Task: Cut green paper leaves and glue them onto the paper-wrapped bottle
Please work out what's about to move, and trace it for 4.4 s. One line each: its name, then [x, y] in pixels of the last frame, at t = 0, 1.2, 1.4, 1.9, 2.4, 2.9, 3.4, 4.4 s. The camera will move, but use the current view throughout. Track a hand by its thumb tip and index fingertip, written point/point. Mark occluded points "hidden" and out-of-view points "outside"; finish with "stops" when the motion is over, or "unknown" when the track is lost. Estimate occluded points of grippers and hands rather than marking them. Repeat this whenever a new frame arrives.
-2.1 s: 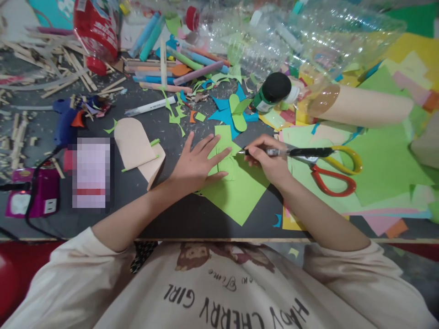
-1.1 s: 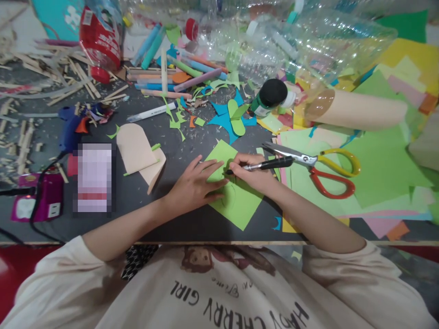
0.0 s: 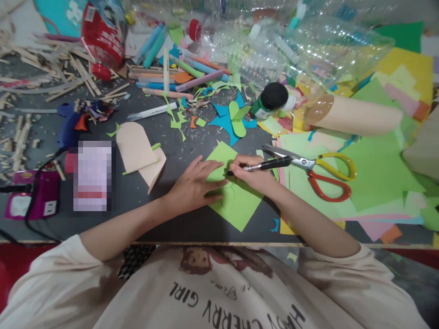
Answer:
black pen: [261, 166] [260, 170] [259, 168] [259, 167] [259, 169] [275, 159] [270, 168] [272, 166]
right hand: [230, 167]/[239, 176] [228, 164]/[235, 174] [229, 161]/[235, 172] [232, 157]/[236, 169] [230, 160]/[235, 172] [243, 158]/[253, 170] [239, 167]/[251, 176] [241, 163]/[255, 173]

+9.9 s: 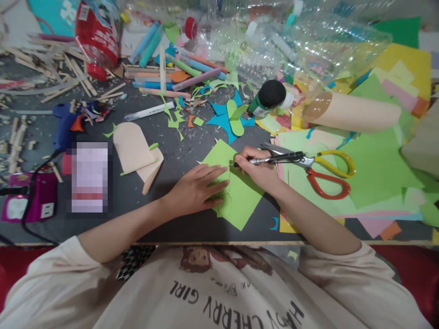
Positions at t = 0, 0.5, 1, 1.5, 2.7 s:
black pen: [269, 160] [269, 160] [252, 180] [276, 162] [218, 186]
green paper strip with leaf outlines: [218, 164] [218, 164] [218, 166] [229, 168] [196, 152]
left hand: [221, 198]/[227, 184] [220, 198]/[227, 185] [218, 192]/[218, 183] [220, 183]/[222, 154] [230, 165]/[222, 178]
right hand: [236, 158]/[248, 169] [234, 161]/[249, 172] [227, 163]/[221, 160] [243, 149]/[246, 140] [232, 160]/[234, 166]

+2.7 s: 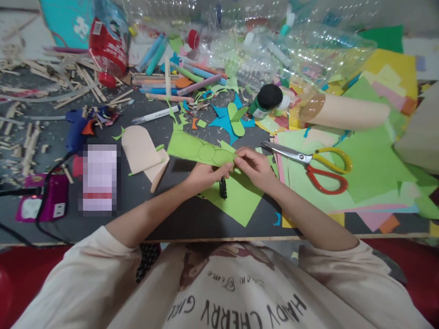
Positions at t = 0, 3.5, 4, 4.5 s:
green paper strip with leaf outlines: [202, 151] [188, 144] [192, 139] [197, 136]
scissors with red and yellow handles: [309, 161] hidden [247, 193] [249, 194]
left hand: [233, 163]/[226, 177] [217, 152]/[216, 169] stops

